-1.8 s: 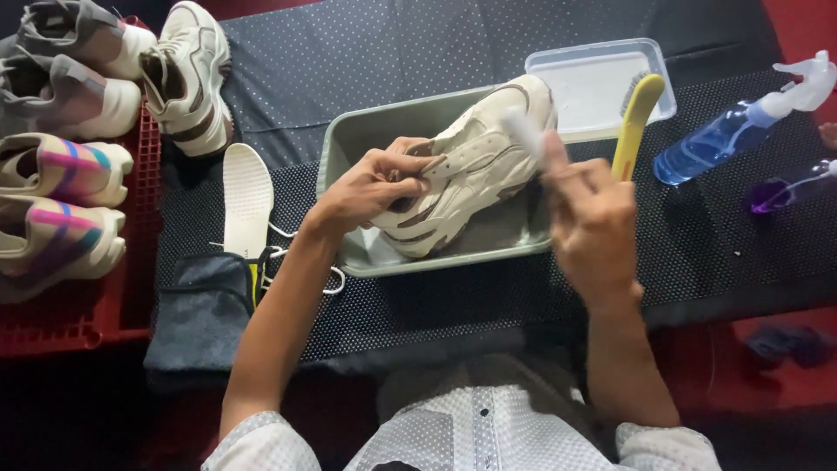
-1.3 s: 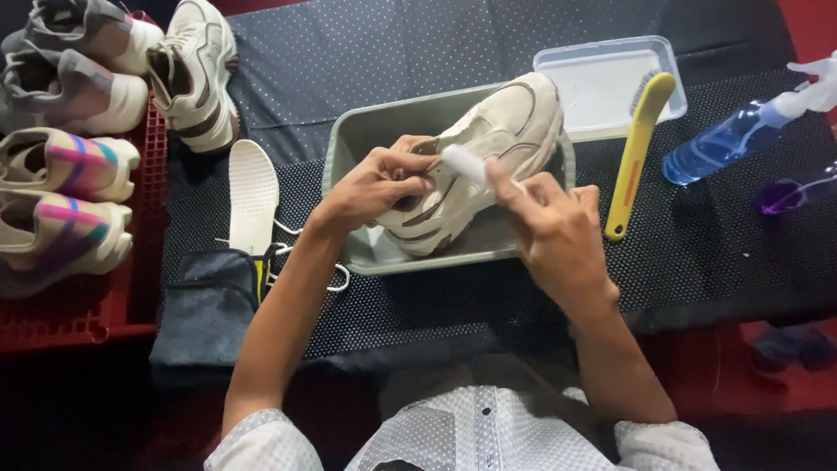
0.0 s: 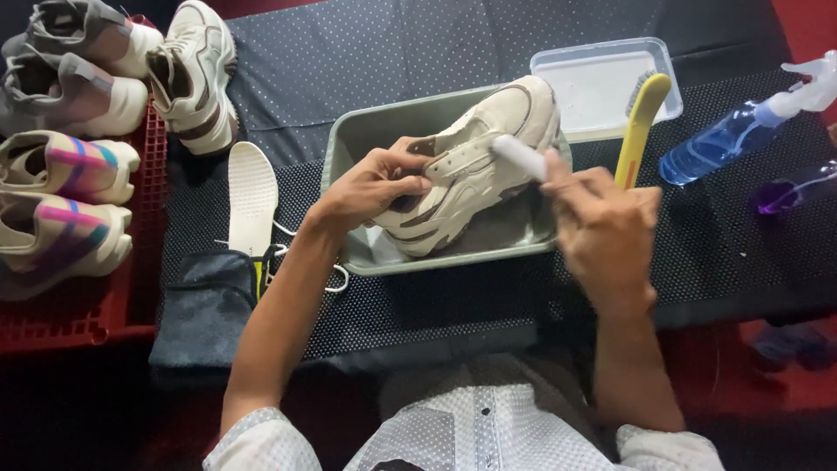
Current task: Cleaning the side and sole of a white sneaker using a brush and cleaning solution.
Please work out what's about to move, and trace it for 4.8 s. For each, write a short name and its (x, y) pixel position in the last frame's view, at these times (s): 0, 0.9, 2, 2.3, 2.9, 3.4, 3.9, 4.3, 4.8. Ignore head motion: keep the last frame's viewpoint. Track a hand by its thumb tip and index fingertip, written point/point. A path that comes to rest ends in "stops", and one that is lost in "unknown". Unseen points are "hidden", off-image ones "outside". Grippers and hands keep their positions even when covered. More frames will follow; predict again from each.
white cleaning brush: (538, 166) (569, 154) (510, 177) (465, 218) (537, 156) (513, 147) (481, 165) (503, 157) (505, 153)
left hand: (433, 199)/(448, 178) (431, 182)/(441, 191) (428, 178)/(441, 185) (431, 179)/(424, 194) (429, 188)/(432, 195) (428, 188)/(447, 167) stops
right hand: (550, 190)/(545, 160) (573, 176)/(586, 140) (519, 204)/(514, 170) (495, 228)/(472, 211) (557, 175)/(544, 148) (536, 176)/(519, 141) (512, 195)/(488, 162) (525, 186)/(510, 156) (527, 187)/(515, 158)

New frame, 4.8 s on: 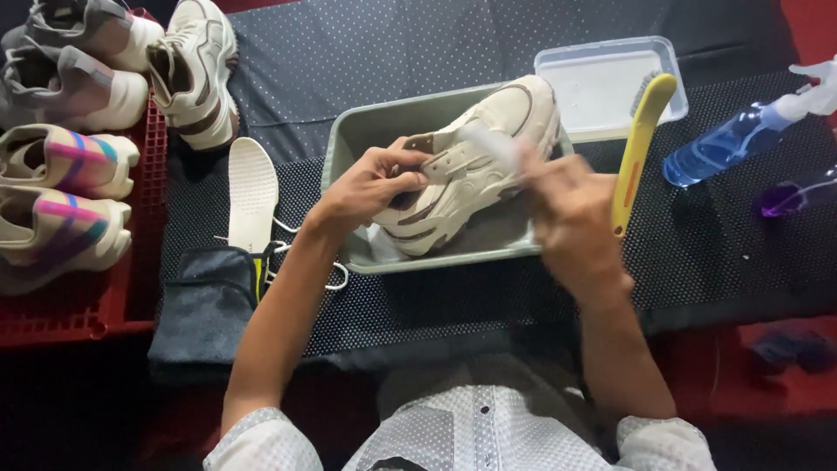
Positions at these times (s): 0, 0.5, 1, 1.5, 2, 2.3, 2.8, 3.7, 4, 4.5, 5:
white cleaning brush: (509, 153) (526, 148) (510, 180) (544, 159) (581, 130) (537, 167) (576, 149) (540, 163) (480, 194) (520, 169) (539, 164)
left hand: (427, 189)/(449, 167) (431, 189)/(451, 167) (426, 180)/(442, 184) (424, 181)/(445, 181) (428, 183)/(445, 177) (429, 181)/(442, 181) (426, 179)/(444, 181) (424, 179)/(439, 186) (427, 188)/(441, 186) (424, 178)/(439, 185) (422, 180)/(427, 195)
right hand: (530, 188)/(519, 158) (545, 173)/(532, 145) (521, 198)/(517, 159) (554, 180)/(558, 143) (591, 142)/(591, 121) (553, 180)/(547, 164) (580, 157)/(591, 132) (547, 176)/(551, 150) (503, 205)/(487, 186) (525, 194)/(522, 155) (548, 186)/(552, 149)

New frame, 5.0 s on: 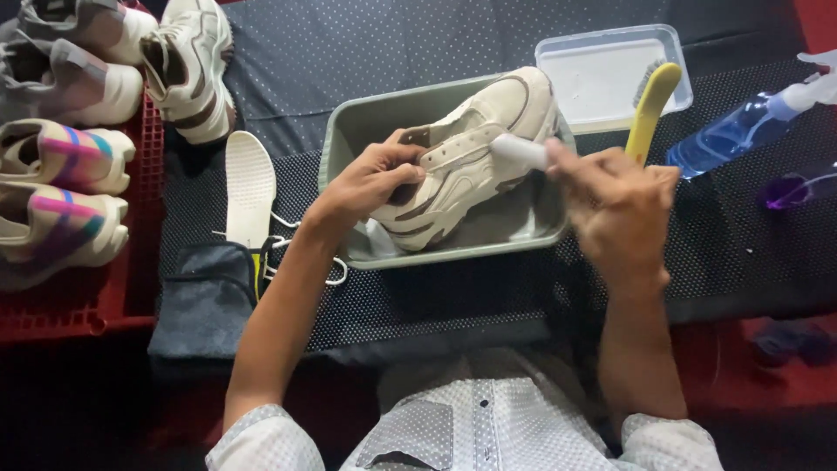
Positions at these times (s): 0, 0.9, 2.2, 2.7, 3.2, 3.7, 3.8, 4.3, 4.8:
white cleaning brush: (540, 157) (521, 156) (463, 189) (487, 158) (505, 141) (491, 162) (485, 170) (528, 150) (584, 146)
left hand: (421, 175)/(426, 189) (422, 176)/(424, 186) (388, 124)/(421, 146) (401, 129)/(433, 152) (405, 123)/(434, 142) (424, 142)/(444, 148) (428, 149)/(446, 149) (431, 170)/(449, 149) (413, 164)/(431, 167)
right hand: (549, 179)/(553, 142) (541, 171)/(527, 152) (479, 190)/(467, 174) (503, 166)/(496, 148) (524, 155)/(521, 143) (509, 179)/(501, 167) (499, 189)/(497, 171) (541, 171)/(541, 136) (595, 163)/(601, 130)

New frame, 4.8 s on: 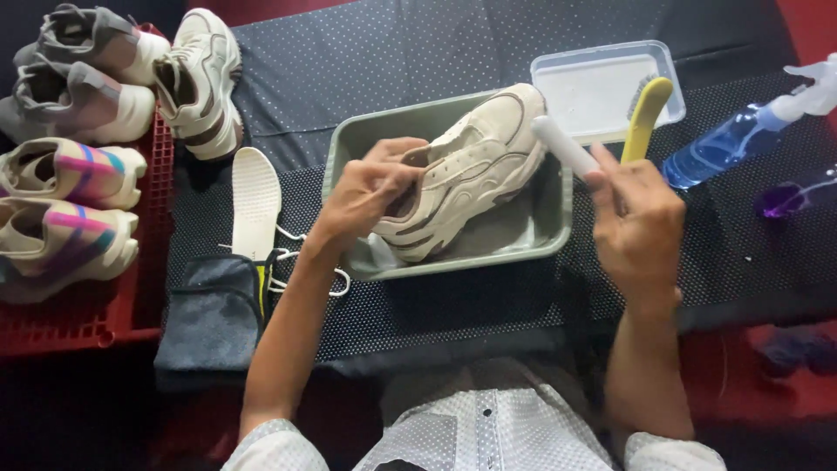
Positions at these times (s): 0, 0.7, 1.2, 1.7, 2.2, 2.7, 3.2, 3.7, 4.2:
cream sneaker with brown trim: (459, 174) (460, 173) (448, 181) (442, 197) (429, 199) stops
white cleaning brush: (577, 158) (613, 166) (595, 169) (514, 212) (469, 233) (465, 243) (467, 241) (478, 235) (457, 262)
left hand: (412, 177)/(430, 180) (391, 222)/(391, 208) (392, 202)/(382, 184) (389, 195)/(388, 197) (353, 194)/(394, 169) (359, 188)/(397, 188) stops
right hand: (588, 175)/(593, 143) (611, 191)/(631, 155) (596, 197)/(614, 159) (527, 234)/(519, 200) (482, 248)/(458, 225) (482, 253)/(454, 243) (481, 254)/(462, 231) (489, 252)/(479, 229) (473, 270)/(448, 260)

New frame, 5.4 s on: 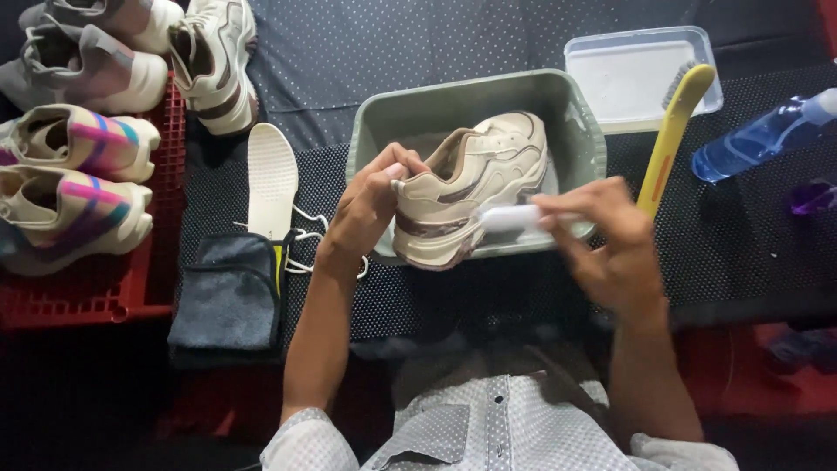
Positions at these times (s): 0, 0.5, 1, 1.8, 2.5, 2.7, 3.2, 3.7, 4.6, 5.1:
white cleaning brush: (536, 215) (517, 216) (670, 80) (675, 91) (676, 117) (573, 184) (525, 216) (503, 230) (508, 231) (486, 234)
left hand: (396, 170)/(429, 171) (396, 172)/(423, 174) (400, 178)/(416, 178) (421, 221)/(434, 183) (417, 208)/(436, 185) (410, 197)/(436, 186) (410, 197)/(435, 192) stops
right hand: (543, 223)/(534, 210) (519, 218)/(516, 206) (673, 112)/(691, 70) (688, 122)/(699, 85) (685, 152)/(699, 112) (586, 209)/(594, 174) (535, 223)/(529, 208) (513, 234)/(511, 216) (520, 233)/(515, 224) (500, 238)/(497, 226)

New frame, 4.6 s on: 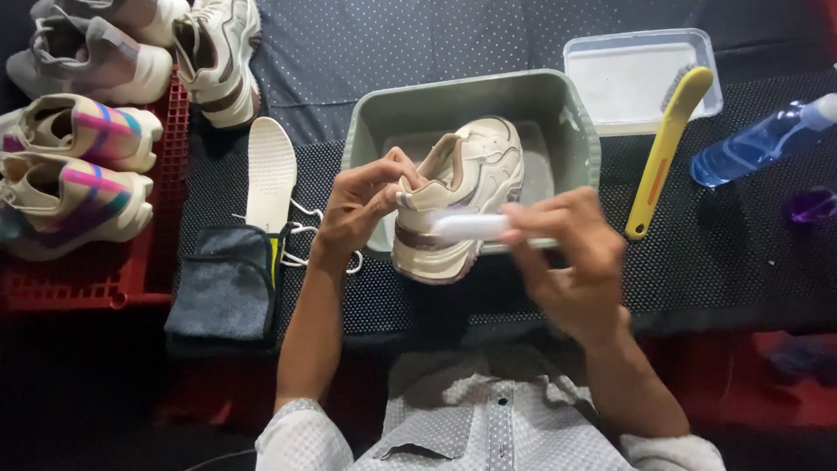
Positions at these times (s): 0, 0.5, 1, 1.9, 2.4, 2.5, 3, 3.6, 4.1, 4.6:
white cleaning brush: (493, 228) (471, 231) (458, 226) (460, 229) (459, 223) (494, 224) (514, 227) (511, 228) (497, 233) (504, 228)
right hand: (505, 230)/(500, 221) (485, 234)/(483, 222) (465, 228)/(465, 213) (472, 232)/(474, 217) (469, 230)/(473, 217) (500, 231)/(504, 222) (521, 234)/(527, 223) (523, 231)/(523, 219) (511, 235)/(511, 225) (515, 234)/(516, 223)

